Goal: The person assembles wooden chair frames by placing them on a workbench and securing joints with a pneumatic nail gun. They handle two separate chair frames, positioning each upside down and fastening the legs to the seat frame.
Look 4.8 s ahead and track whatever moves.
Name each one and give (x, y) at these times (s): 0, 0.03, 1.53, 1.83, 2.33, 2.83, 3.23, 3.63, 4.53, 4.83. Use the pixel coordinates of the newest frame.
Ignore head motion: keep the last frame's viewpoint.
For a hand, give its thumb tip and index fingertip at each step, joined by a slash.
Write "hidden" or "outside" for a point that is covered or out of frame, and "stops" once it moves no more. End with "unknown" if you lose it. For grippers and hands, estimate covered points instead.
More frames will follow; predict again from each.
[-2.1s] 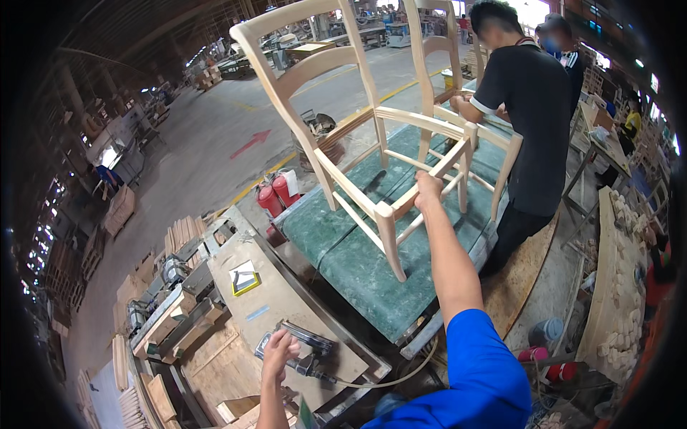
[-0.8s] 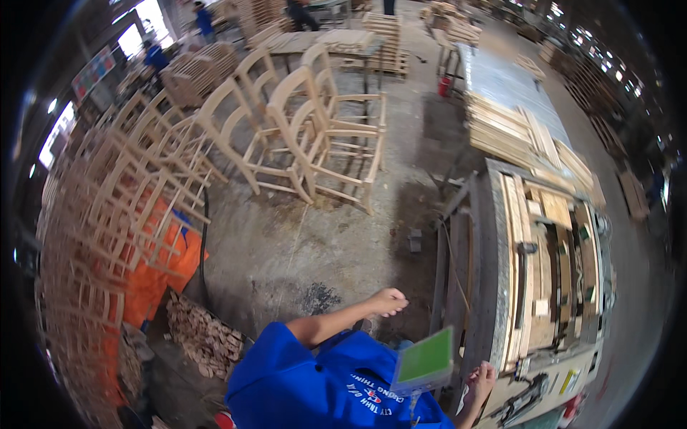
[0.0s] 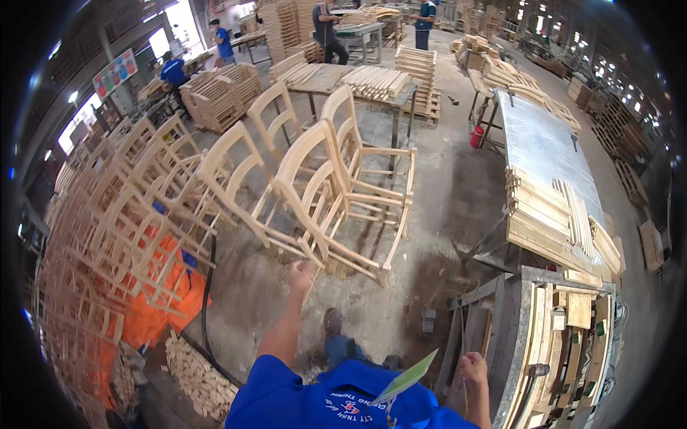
wooden ladder-back chair frame: (335, 209) (335, 209) (479, 181) (615, 276) (648, 333) hidden hidden hidden (602, 373) (603, 371)
left hand: (328, 256)/(321, 255) (328, 238)/(319, 237) unknown
right hand: (473, 356)/(475, 354) (483, 351)/(484, 349) (460, 348)/(459, 353) outside unknown

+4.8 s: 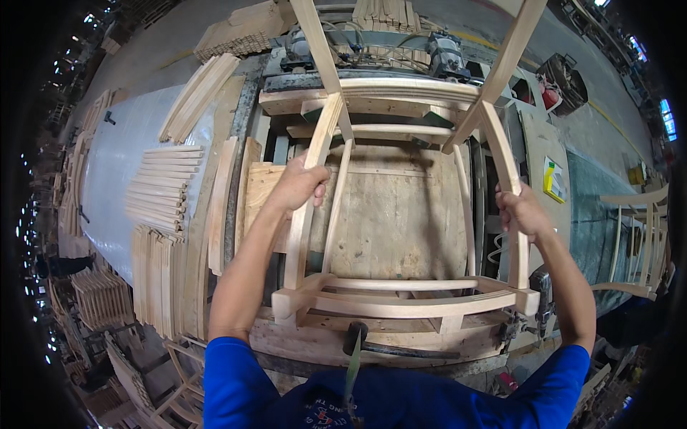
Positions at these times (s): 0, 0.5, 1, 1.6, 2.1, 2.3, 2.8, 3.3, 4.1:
wooden ladder-back chair frame: (406, 156) (385, 169) (379, 182) (385, 191) (383, 184) (383, 184) (383, 184) (381, 176) (394, 178)
black rubber mallet: (383, 346) (383, 346) (383, 346) (383, 346) (383, 347) (381, 355) (383, 364) stops
left hand: (329, 175)/(329, 170) (323, 196)/(317, 183) (303, 209)/(298, 176) (317, 210)/(295, 176) (300, 210)/(295, 176) (300, 209)/(295, 175) (298, 208)/(294, 176) (304, 215)/(291, 181) (305, 193)/(277, 167)
right hand: (498, 200)/(497, 192) (452, 205)/(452, 203) (442, 206)/(444, 209) (486, 233)/(465, 236) (406, 357)/(405, 349) (401, 364)/(396, 357) (462, 250)/(463, 243) (456, 243)/(445, 251) (449, 225)/(455, 218)

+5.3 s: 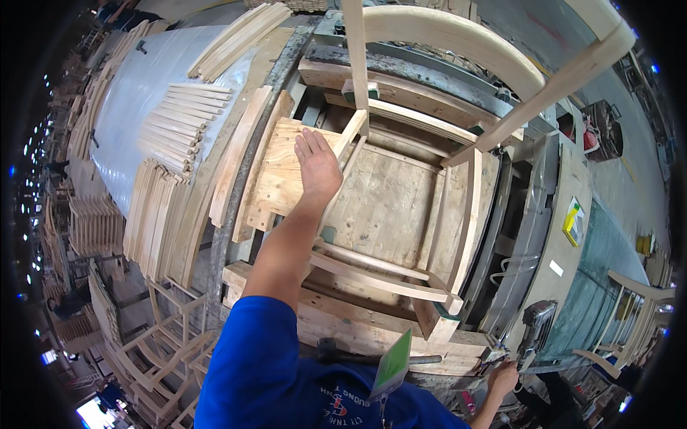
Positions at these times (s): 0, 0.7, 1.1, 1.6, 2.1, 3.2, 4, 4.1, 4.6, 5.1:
black rubber mallet: (360, 357) (374, 342) (383, 332) (395, 340) hidden (355, 249) (370, 344) stops
gray pneumatic nail gun: (536, 325) (536, 325) (536, 325) (536, 325) (536, 325) (536, 325) (540, 327) (531, 324) (573, 329) (485, 271)
left hand: (331, 160)/(312, 130) (331, 163)/(317, 134) (328, 193)/(300, 155) unknown
right hand: (507, 360)/(508, 365) (381, 347)/(390, 331) (394, 359)/(394, 357) (404, 364)/(395, 371) unknown

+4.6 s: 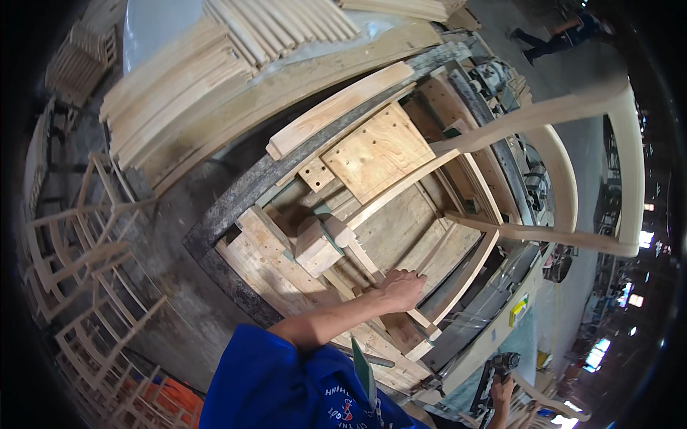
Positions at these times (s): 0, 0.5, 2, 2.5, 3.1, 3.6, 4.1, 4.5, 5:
gray pneumatic nail gun: (496, 378) (479, 309) (450, 308) (460, 261) (479, 234) (482, 232) (467, 180) (469, 178) (472, 182)
left hand: (417, 293)/(420, 277) (456, 326)/(447, 313) (451, 328)/(461, 342) (437, 238)/(441, 251) (454, 205)/(456, 211) (449, 209)/(453, 222) (428, 171)/(443, 179) stops
right hand: (496, 371)/(500, 366) (492, 310)/(489, 315) (447, 289)/(442, 306) (450, 273)/(462, 257) (458, 238)/(468, 222) (464, 248)/(467, 228) (457, 205)/(450, 188) (455, 204)/(452, 190) (463, 210)/(458, 189)

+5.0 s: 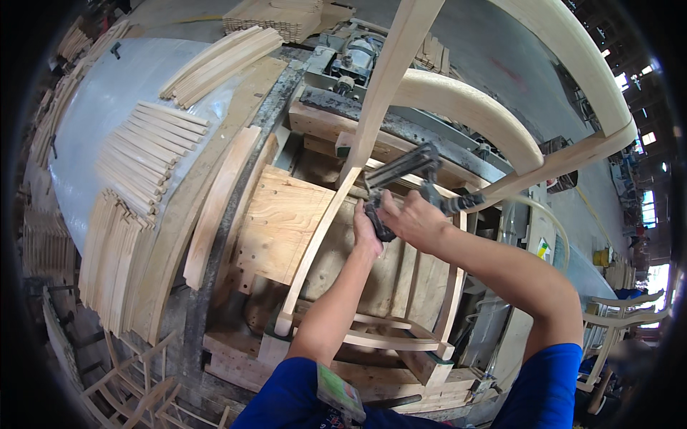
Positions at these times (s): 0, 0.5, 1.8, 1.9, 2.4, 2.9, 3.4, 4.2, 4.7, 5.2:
gray pneumatic nail gun: (403, 191) (366, 318) (400, 349) (410, 360) (422, 379) (412, 361) (395, 290) (361, 236) (348, 228) (344, 226)
left hand: (362, 199)/(384, 196) (349, 326)/(361, 325) (397, 364)/(398, 359) (409, 376)/(408, 369) (417, 395)/(416, 394) (411, 384)/(410, 375) (398, 308)/(395, 308) (338, 202)/(315, 173) (337, 204)/(317, 180) unknown
right hand: (408, 226)/(392, 207) (386, 290)/(366, 294) (420, 342)/(410, 343) (428, 353)/(420, 355) (436, 376)/(429, 371) (422, 351)/(414, 348) (405, 279)/(395, 288) (356, 223)/(357, 240) (350, 214)/(346, 229) (347, 213)/(343, 228)

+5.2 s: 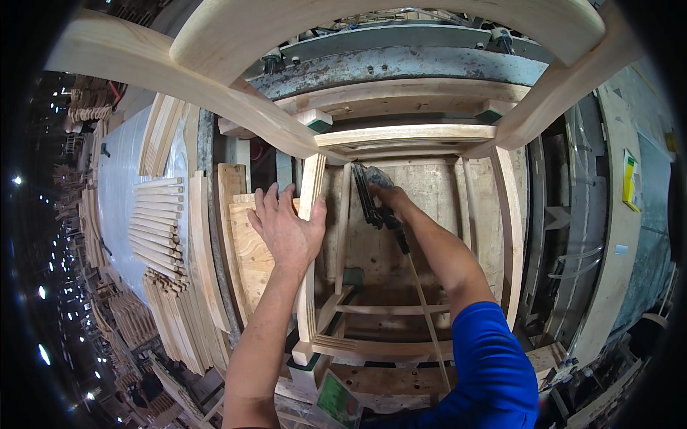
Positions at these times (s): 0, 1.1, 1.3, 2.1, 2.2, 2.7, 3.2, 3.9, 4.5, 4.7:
gray pneumatic nail gun: (375, 196) (443, 197) (445, 198) (401, 226) (391, 243) (373, 273) (370, 271) (452, 259) (451, 259) (445, 259)
right hand: (369, 182)/(376, 198) (448, 178)/(435, 192) (451, 181)/(437, 194) (409, 212)/(421, 217) (391, 230)/(404, 227) (364, 260)/(377, 255) (359, 259)/(371, 254) (444, 264)/(444, 261) (439, 263)/(440, 255) (453, 264)/(447, 247)

